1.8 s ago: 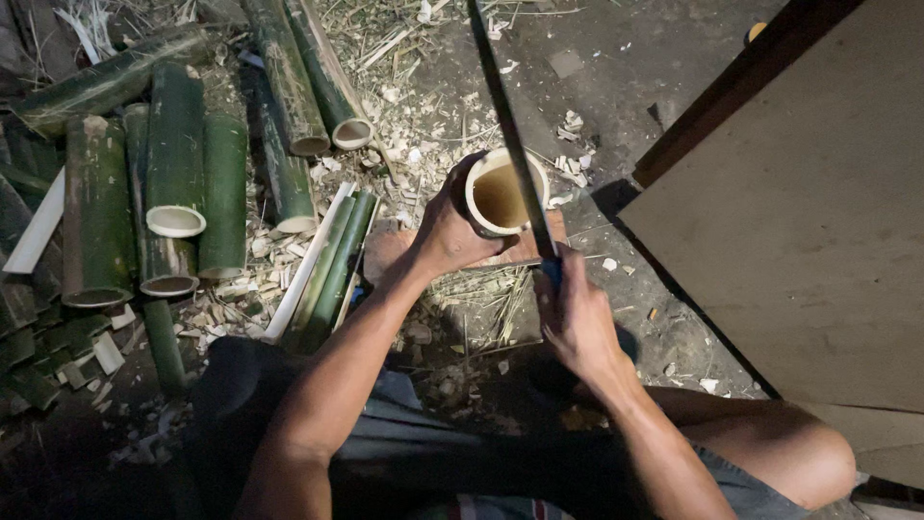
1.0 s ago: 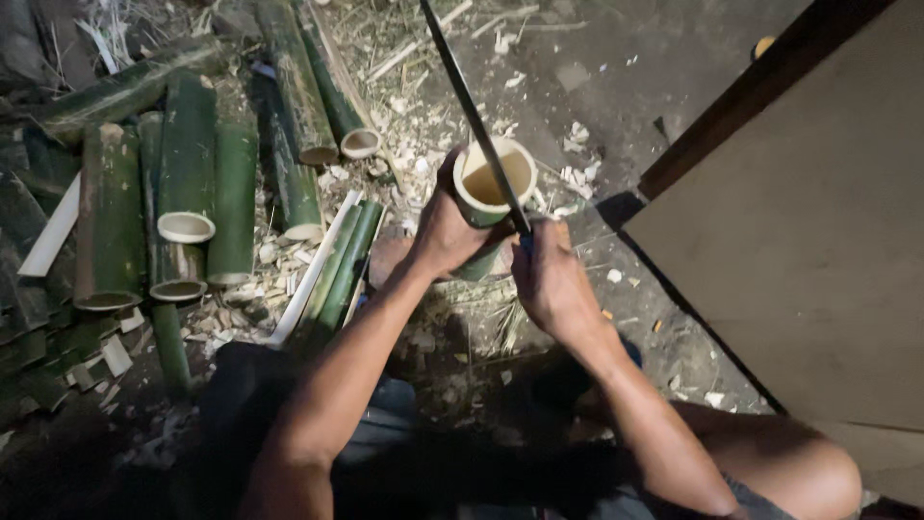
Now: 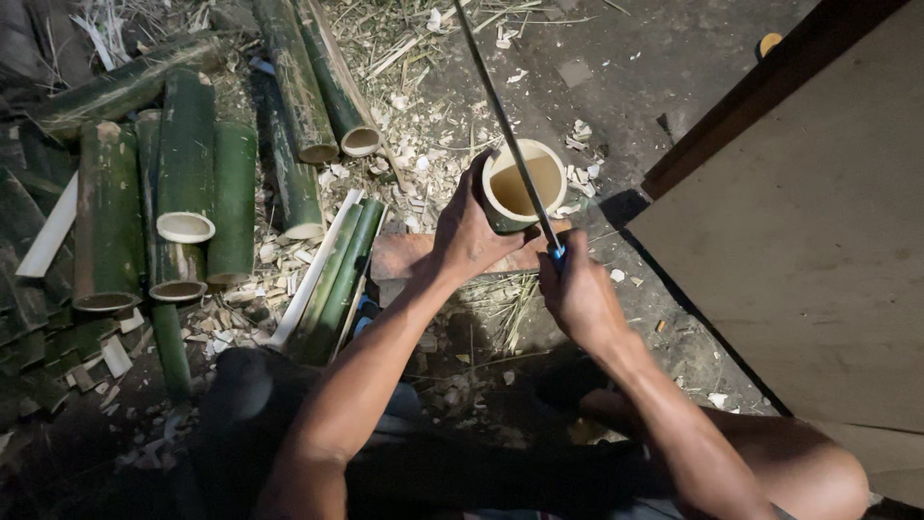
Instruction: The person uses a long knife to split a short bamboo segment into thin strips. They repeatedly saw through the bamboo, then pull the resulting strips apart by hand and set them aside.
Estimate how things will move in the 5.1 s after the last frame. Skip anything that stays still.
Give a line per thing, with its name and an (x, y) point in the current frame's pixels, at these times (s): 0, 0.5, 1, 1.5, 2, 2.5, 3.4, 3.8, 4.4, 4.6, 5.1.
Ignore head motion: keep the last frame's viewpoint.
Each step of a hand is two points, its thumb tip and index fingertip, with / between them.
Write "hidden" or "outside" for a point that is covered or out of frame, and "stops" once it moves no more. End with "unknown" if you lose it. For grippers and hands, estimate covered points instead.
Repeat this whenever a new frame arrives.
long knife with blue handle: (518, 159) (517, 165) (529, 161) (613, 164) (524, 158) (544, 174) (514, 175) (501, 173) (528, 173) (545, 193) (564, 170)
short green bamboo segment: (520, 191) (524, 194) (515, 194) (510, 194) (515, 198) (513, 192) (507, 212) (503, 207) (525, 212) (549, 232) (520, 221)
left hand: (533, 236)/(484, 154) (540, 232)/(469, 158) (508, 245)/(494, 150) (517, 241)/(489, 149) (522, 243)/(490, 149) (530, 235)/(481, 146) (500, 263)/(494, 167) (500, 259)/(486, 162) (535, 265)/(509, 176) (553, 278)/(510, 192) (508, 272)/(509, 182)
right hand: (544, 259)/(565, 250) (544, 292)/(558, 259) (556, 281)/(570, 261) (583, 273)/(582, 279) (542, 272)/(546, 255) (561, 289)/(576, 286) (548, 302)/(561, 285) (537, 295)/(545, 279) (539, 302)/(533, 292) (580, 313)/(586, 296) (579, 302)/(593, 266)

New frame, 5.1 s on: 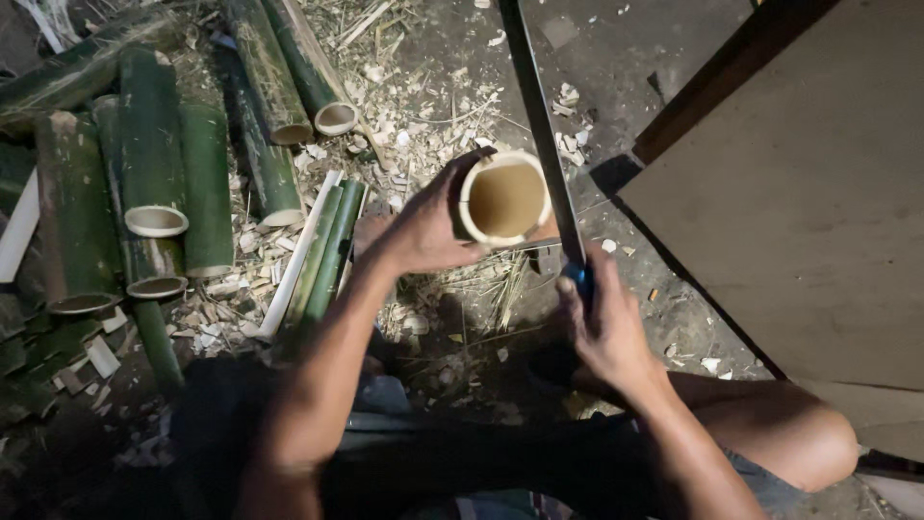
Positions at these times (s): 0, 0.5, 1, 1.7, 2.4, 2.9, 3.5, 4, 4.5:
long knife with blue handle: (546, 144) (516, 139) (525, 129) (499, 148) (509, 164) (469, 154) (461, 141) (459, 135) (441, 113)
short green bamboo segment: (502, 201) (495, 205) (496, 180) (500, 176) (517, 182) (478, 181) (478, 179) (497, 168) (459, 166)
left hand: (492, 255)/(489, 160) (468, 256)/(478, 156) (471, 245)/(476, 141) (508, 228)/(466, 143) (531, 217)/(471, 138) (462, 232)/(447, 134) (449, 225)/(444, 135) (523, 225)/(439, 150) (455, 222)/(432, 122)
right hand: (566, 285)/(580, 247) (540, 271)/(546, 232) (545, 261)/(560, 239) (518, 254)/(521, 237) (541, 273)/(551, 250) (525, 264)/(538, 244) (521, 252)/(534, 226) (533, 243)/(550, 227) (531, 253)/(544, 224)

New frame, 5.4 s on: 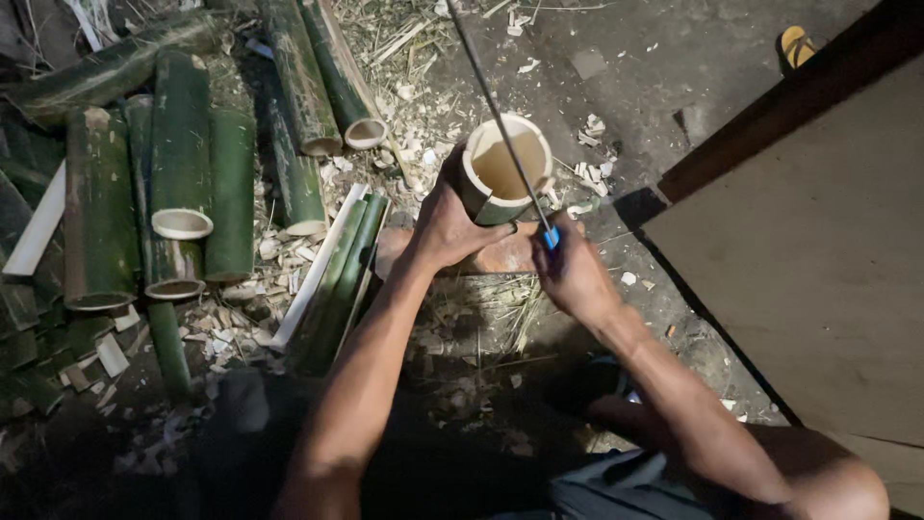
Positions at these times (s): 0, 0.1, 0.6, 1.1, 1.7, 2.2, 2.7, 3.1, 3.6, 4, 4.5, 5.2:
long knife with blue handle: (507, 140) (501, 130) (534, 261) (523, 283) stops
short green bamboo segment: (502, 176) (510, 170) (512, 168) (473, 182) (454, 214) (532, 233) (465, 196) (411, 186) (486, 252) (475, 254) (431, 232) (412, 280)
left hand: (513, 228)/(475, 138) (516, 228)/(477, 141) (526, 215)/(454, 168) (480, 180)/(492, 120) (462, 135)/(455, 154) (570, 187)/(578, 171) (435, 137)/(420, 167) (336, 98)/(350, 119) (483, 212)/(487, 149) (487, 229)/(480, 184) (387, 164)/(383, 158) (368, 177)/(372, 177)
right hand: (531, 238)/(542, 224) (553, 235)/(567, 214) (510, 317)/(538, 298) (473, 222)/(494, 174) (497, 298)/(513, 281) (536, 255)/(561, 215) (510, 257)/(554, 233) (642, 238)/(663, 239) (555, 246)/(586, 232) (529, 259)/(554, 236) (671, 234)/(672, 235) (618, 236)/(613, 238)

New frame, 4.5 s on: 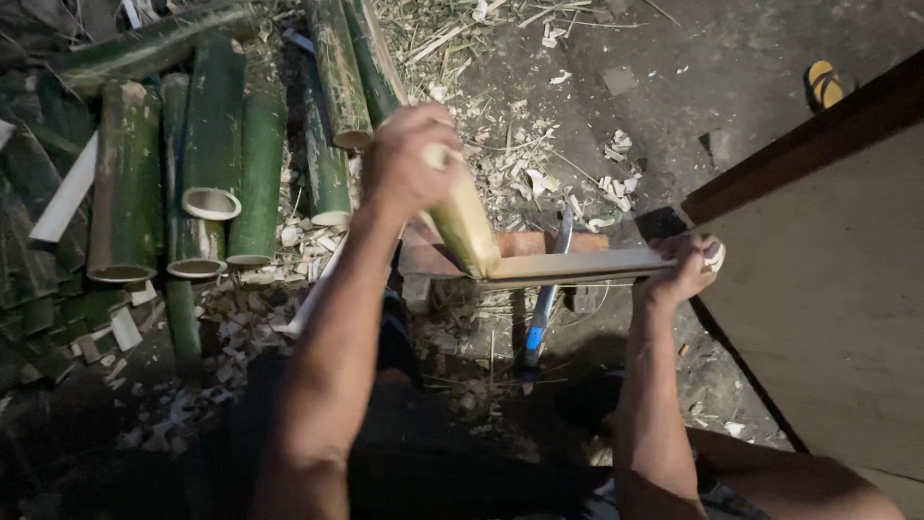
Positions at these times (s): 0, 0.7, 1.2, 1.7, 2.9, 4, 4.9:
short green bamboo segment: (469, 234) (442, 280) (441, 222) (494, 226) (607, 310) (609, 293) (543, 251)
left hand: (436, 164)/(433, 158) (410, 176)/(413, 175) (423, 118)/(423, 118) (535, 147)/(542, 152) (343, 81)/(349, 103) (277, 104)/(314, 121) (487, 149)/(485, 156)
right hand: (704, 254)/(706, 254) (648, 252)/(643, 254) (657, 215)/(663, 217) (493, 212)/(524, 181) (716, 258)/(720, 265) (711, 280)/(730, 290) (544, 244)/(586, 233)

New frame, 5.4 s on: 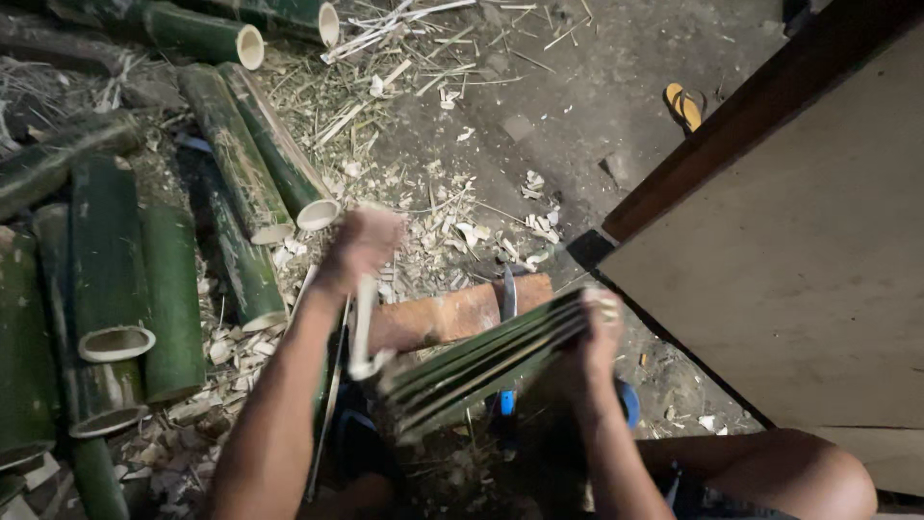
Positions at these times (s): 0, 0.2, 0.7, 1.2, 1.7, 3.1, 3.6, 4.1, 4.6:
short green bamboo segment: (491, 361) (447, 362) (331, 381) (273, 378) (284, 410) stops
scuffed green bamboo segment: (245, 260) (245, 260) (245, 260) (245, 260) (245, 260) (203, 236) (368, 227) (478, 242) (480, 253)
left hand: (355, 215)/(391, 242) (472, 250)/(471, 261) (342, 284)/(340, 264) (281, 328)/(268, 309) (385, 345)/(396, 326) (241, 240)/(223, 247) (375, 229)/(370, 208) (511, 270)/(454, 219) (505, 298)/(450, 200)
right hand: (590, 296)/(594, 292) (540, 291)/(540, 290) (428, 288)/(424, 290) (323, 287)/(339, 282) (352, 345)/(347, 338) (374, 333)/(375, 319) (358, 302)/(399, 235) (514, 318)/(524, 301) (493, 376)/(489, 378)

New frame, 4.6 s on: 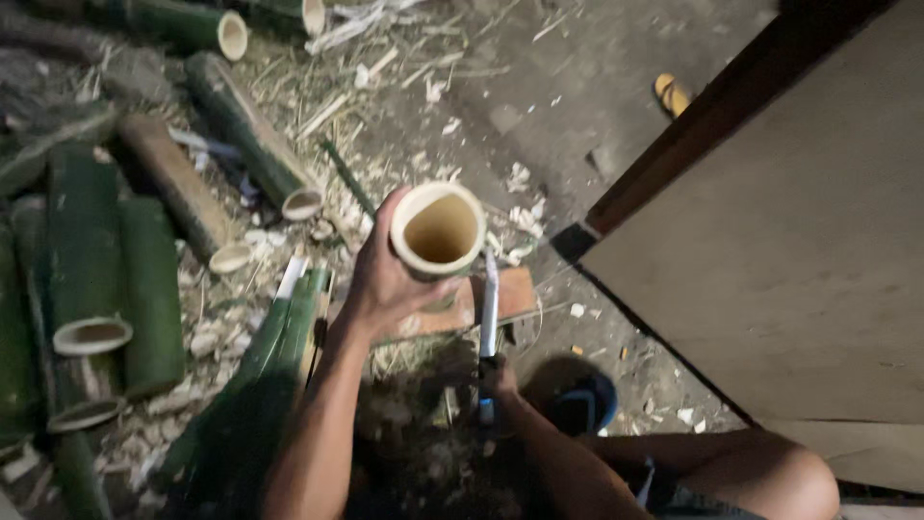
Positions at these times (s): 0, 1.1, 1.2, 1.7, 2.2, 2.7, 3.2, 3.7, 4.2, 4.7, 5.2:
long knife with blue handle: (489, 325) (471, 195) (458, 198) (446, 215) (435, 218) (464, 216) (453, 220) (458, 219) (549, 211) (458, 215) (462, 191)
scuffed green bamboo segment: (436, 243) (431, 262) (432, 264) (436, 265) (437, 263) (461, 254) (448, 257) (440, 259) (437, 258) (452, 263) (457, 254)
left hand: (460, 288)/(402, 190) (437, 300)/(398, 202) (437, 301)/(398, 205) (446, 308)/(411, 212) (452, 306)/(409, 204) (481, 289)/(431, 220) (493, 294)/(399, 231) (439, 310)/(415, 215) (441, 306)/(410, 215) (453, 314)/(417, 209) (480, 293)/(426, 210)
right hand: (469, 367)/(466, 368) (510, 353)/(516, 297) (501, 350)/(506, 305) (496, 348)/(504, 316) (485, 330)/(492, 298) (499, 321)/(504, 307) (495, 325)/(509, 301) (507, 340)/(518, 317) (551, 334)/(549, 333) (491, 336)/(493, 326) (504, 309)/(520, 298)

